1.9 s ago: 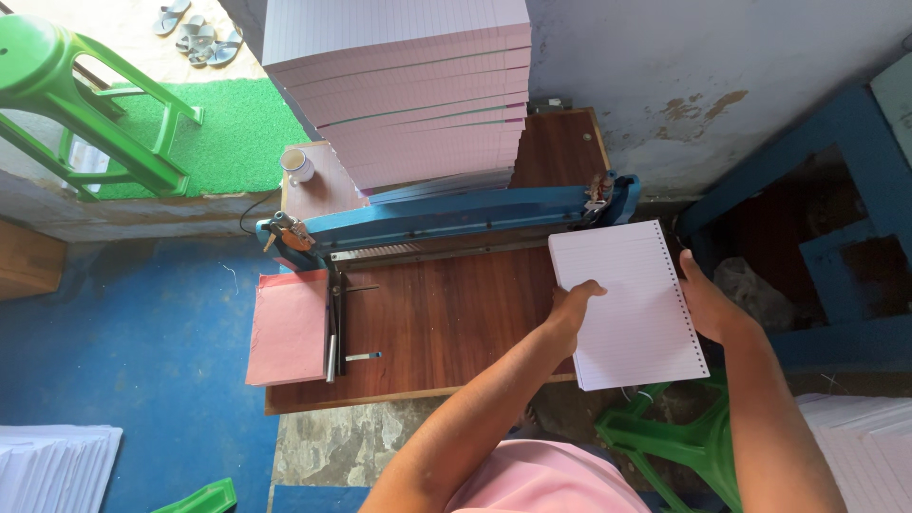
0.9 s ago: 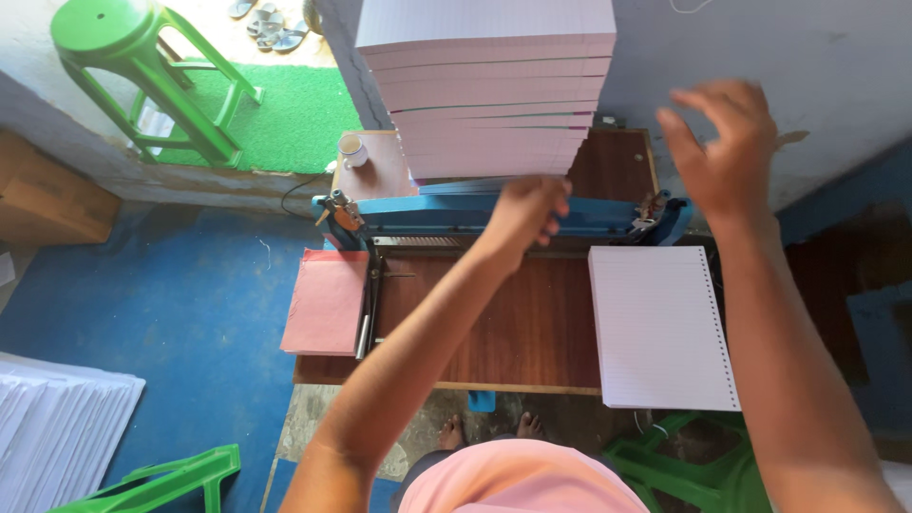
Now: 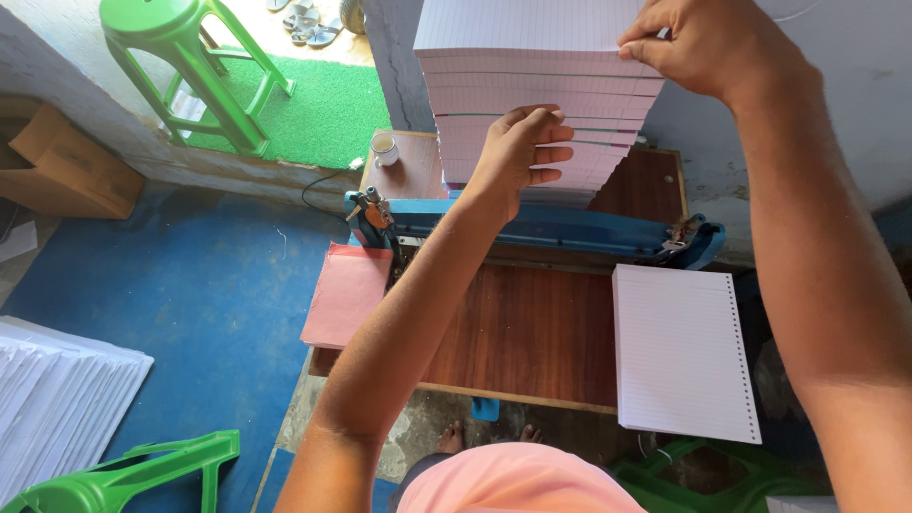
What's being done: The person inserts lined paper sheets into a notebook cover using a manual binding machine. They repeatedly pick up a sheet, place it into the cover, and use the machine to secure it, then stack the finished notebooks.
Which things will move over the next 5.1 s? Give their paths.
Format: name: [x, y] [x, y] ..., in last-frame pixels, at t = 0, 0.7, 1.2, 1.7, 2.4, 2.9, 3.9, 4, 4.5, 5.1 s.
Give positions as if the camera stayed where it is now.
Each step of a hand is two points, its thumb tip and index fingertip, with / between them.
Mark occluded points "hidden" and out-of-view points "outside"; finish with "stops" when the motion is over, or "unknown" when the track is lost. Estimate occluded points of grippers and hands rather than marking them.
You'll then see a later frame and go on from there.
bunch of lined paper sheets: [539, 17] outside [546, 12] [546, 25] [547, 47] [528, 87] [496, 306] [493, 312] [494, 309] [492, 293]
left hand: [552, 114]/[560, 111] [556, 58]/[584, 55] [517, 53]/[542, 73] [520, 68]/[542, 87] [463, 57]/[479, 71] [440, 123]/[454, 136] [438, 324]/[452, 324] [442, 332]/[454, 333] [446, 328]/[456, 330] [446, 302]/[455, 304]
right hand: [624, 51]/[629, 39] [647, 17]/[646, 19] [618, 62]/[622, 68] [687, 68]/[662, 87] [655, 98]/[641, 101] [614, 135]/[608, 128] [556, 338]/[549, 329] [553, 346]/[547, 337] [548, 337]/[543, 335] [555, 314]/[554, 308]

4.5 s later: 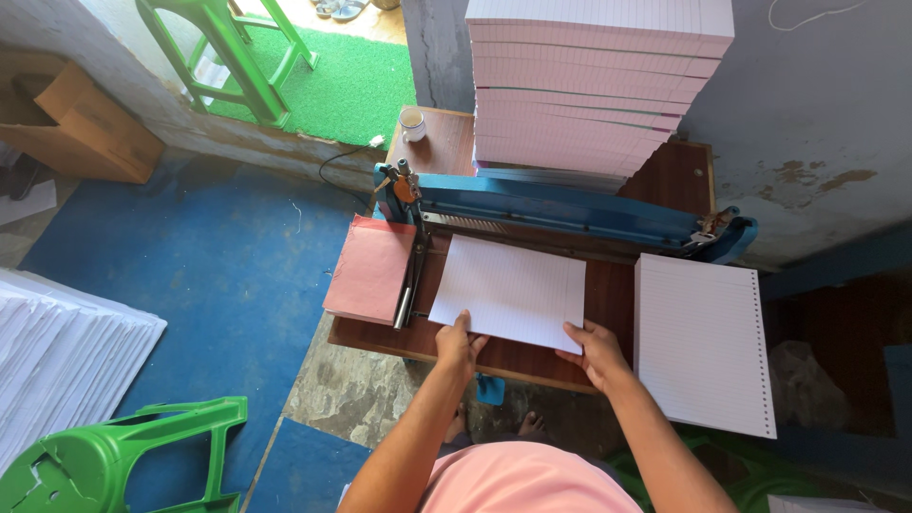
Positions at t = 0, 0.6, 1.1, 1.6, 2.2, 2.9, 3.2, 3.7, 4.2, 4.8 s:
bunch of lined paper sheets: [510, 291] [509, 274] [491, 273] stops
left hand: [464, 305]/[472, 308] [466, 279]/[473, 283] [449, 275]/[453, 278] [466, 288]/[464, 294] [465, 297]/[462, 304] [466, 295]/[464, 303] [466, 294]/[463, 305] [466, 292]/[464, 302] [466, 295]/[467, 299] [466, 318]/[457, 307]
right hand: [564, 320]/[558, 319] [573, 298]/[571, 293] [552, 295]/[550, 289] [556, 290]/[558, 287] [555, 283]/[556, 280] [551, 284]/[556, 279] [552, 285]/[557, 279] [552, 286]/[558, 278] [548, 284]/[561, 273] [547, 296]/[544, 294]

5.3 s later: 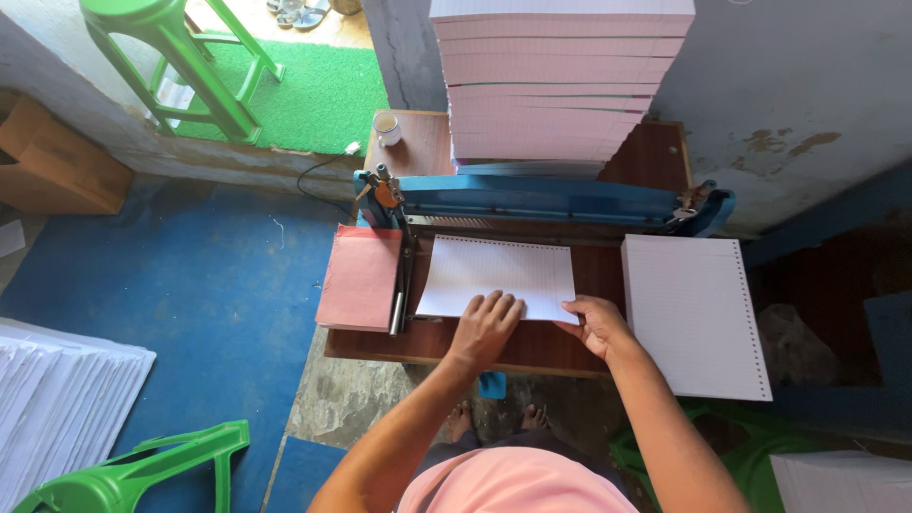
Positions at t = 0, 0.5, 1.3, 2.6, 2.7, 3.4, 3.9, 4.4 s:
bunch of lined paper sheets: [499, 278] [508, 258] [580, 275] [691, 320] [689, 319] [691, 320] [678, 315] [678, 315]
left hand: [508, 319]/[517, 298] [519, 258]/[525, 245] [537, 255]/[542, 248] [643, 298]/[636, 298] [646, 298]/[630, 290] [671, 312]/[619, 300] [643, 274]/[612, 273] [587, 207]/[581, 209]
right hand: [561, 298]/[556, 296] [583, 262]/[574, 258] [635, 279]/[630, 273] [738, 326]/[749, 315] [736, 324]/[749, 315] [749, 282]/[727, 296] [765, 242]/[760, 263] [714, 77]/[726, 55]

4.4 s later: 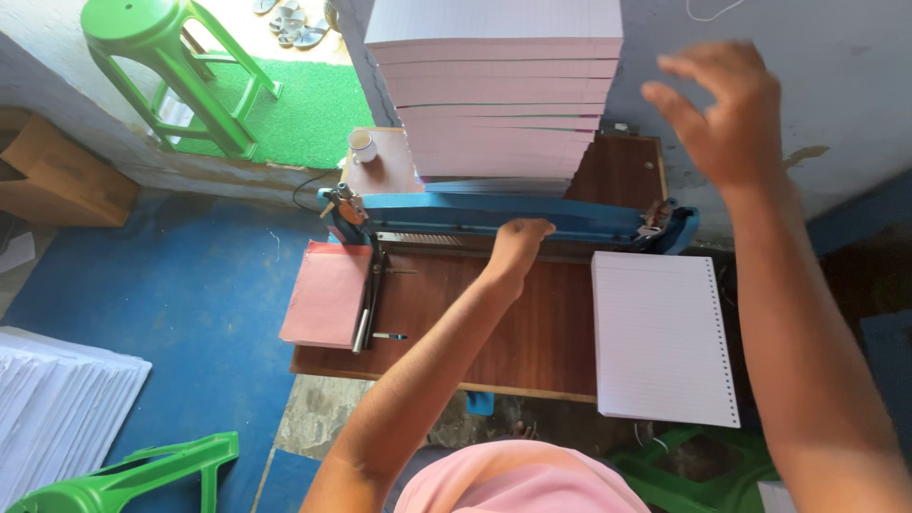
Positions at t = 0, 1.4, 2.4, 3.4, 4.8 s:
bunch of lined paper sheets: [494, 17] outside [496, 9] [492, 84] [471, 299]
left hand: [550, 225]/[548, 226] [518, 185]/[529, 191] [447, 50]/[465, 63] [403, 137]/[415, 149] [421, 323]/[432, 323]
right hand: [653, 96]/[665, 73] [573, 15]/[586, 15] [641, 21]/[659, 53] [577, 131]/[573, 116] [527, 321]/[526, 315]

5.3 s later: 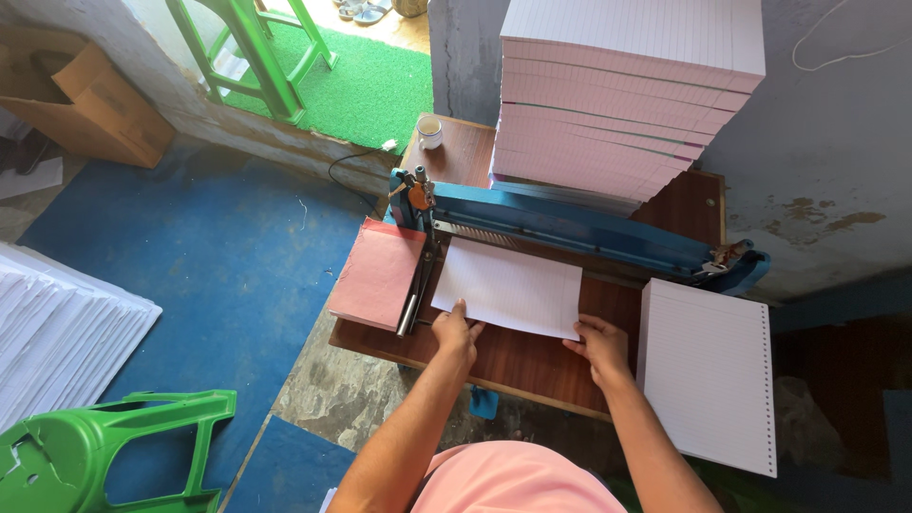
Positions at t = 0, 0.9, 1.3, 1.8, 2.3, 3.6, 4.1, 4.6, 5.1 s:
bunch of lined paper sheets: [509, 288] [501, 287] [500, 286] [500, 288] [500, 287] [501, 289] [503, 295] [513, 301] [576, 289]
left hand: [459, 291]/[467, 292] [461, 294]/[459, 299] [465, 302]/[463, 304] [466, 304]/[464, 307] [467, 303]/[465, 308] [481, 347]/[484, 332] [497, 355]/[507, 324] [502, 340]/[515, 324] [549, 285]/[562, 271]
right hand: [575, 320]/[573, 313] [561, 316]/[558, 310] [551, 316]/[561, 307] [549, 318]/[569, 311] [548, 318]/[571, 309] [561, 328]/[566, 315] [557, 346]/[556, 337] [573, 349]/[565, 343] [596, 307]/[598, 292]

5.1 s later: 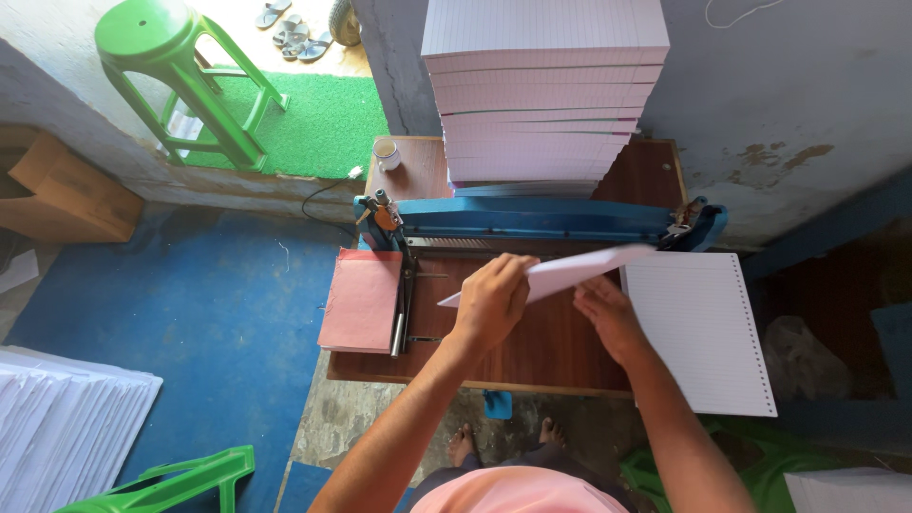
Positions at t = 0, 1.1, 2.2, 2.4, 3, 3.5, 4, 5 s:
bunch of lined paper sheets: [546, 276] [680, 332] [699, 332] stops
bunch of lined paper sheets: [546, 23] [546, 23] [546, 23] [546, 23] [546, 23] [546, 23] [542, 1] outside
left hand: [523, 277]/[533, 261] [625, 325]/[623, 315] [673, 315]/[619, 312] [679, 314]/[637, 312] [611, 259]/[589, 245] [559, 207]/[545, 195] [548, 220]/[538, 211] [548, 235]/[541, 229]
right hand: [578, 288]/[578, 273] [723, 323]/[737, 311] [765, 288]/[731, 315] [753, 293]/[736, 306] [723, 155]/[740, 141] [614, 59]/[620, 35] [620, 39]/[624, 31] [619, 39]/[625, 28]

